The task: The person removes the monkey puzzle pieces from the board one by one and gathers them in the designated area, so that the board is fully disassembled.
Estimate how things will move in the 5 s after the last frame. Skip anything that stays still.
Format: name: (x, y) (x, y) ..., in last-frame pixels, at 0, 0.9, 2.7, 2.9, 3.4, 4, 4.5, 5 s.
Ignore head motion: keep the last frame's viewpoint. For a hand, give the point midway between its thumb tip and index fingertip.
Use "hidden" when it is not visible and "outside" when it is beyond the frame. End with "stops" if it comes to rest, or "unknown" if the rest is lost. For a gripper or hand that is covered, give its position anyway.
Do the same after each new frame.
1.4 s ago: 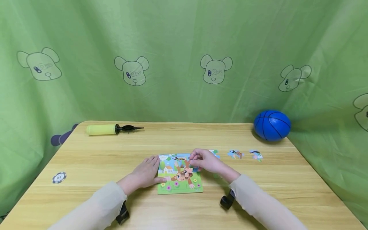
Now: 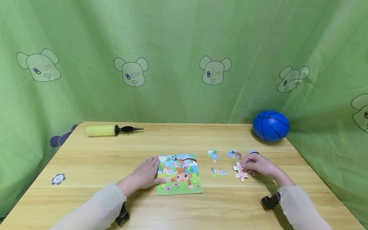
right hand: (250, 166) (250, 166) (193, 171) (193, 172) (193, 172) (193, 171) (194, 170) (199, 164)

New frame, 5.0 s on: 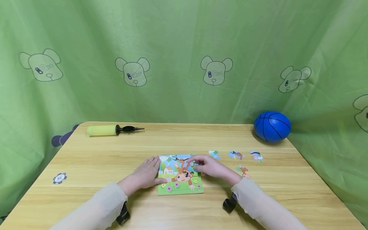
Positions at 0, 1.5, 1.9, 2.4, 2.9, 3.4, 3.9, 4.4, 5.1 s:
monkey ear and bush puzzle piece: (192, 169) (260, 170) (268, 173) stops
right hand: (199, 164) (269, 164) (275, 166) (275, 166) (266, 158) (235, 153) (203, 161) (180, 177) (177, 180)

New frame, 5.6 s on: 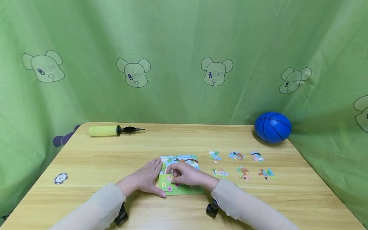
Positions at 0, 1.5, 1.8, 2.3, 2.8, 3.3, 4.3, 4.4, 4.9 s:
flowered corner puzzle piece: (167, 185) (213, 190) (222, 197) (227, 202) stops
right hand: (178, 176) (222, 180) (229, 186) (233, 190) (226, 185) (206, 179) (194, 182) stops

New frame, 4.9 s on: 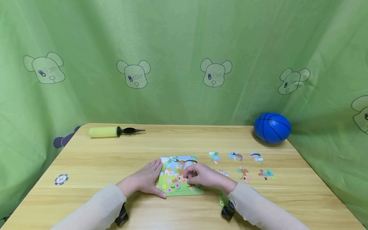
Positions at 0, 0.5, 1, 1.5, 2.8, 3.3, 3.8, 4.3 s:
monkey chin and grass puzzle piece: (182, 187) (182, 185) (194, 183) (223, 185) (254, 201) stops
right hand: (195, 179) (194, 178) (207, 176) (236, 178) (264, 192) (249, 183) (217, 177) (204, 179)

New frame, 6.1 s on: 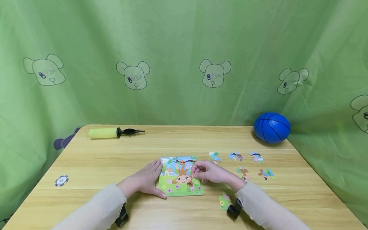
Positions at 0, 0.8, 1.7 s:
monkey paw corner puzzle piece: (195, 185) (219, 176) hidden
right hand: (202, 174) (226, 166) unknown

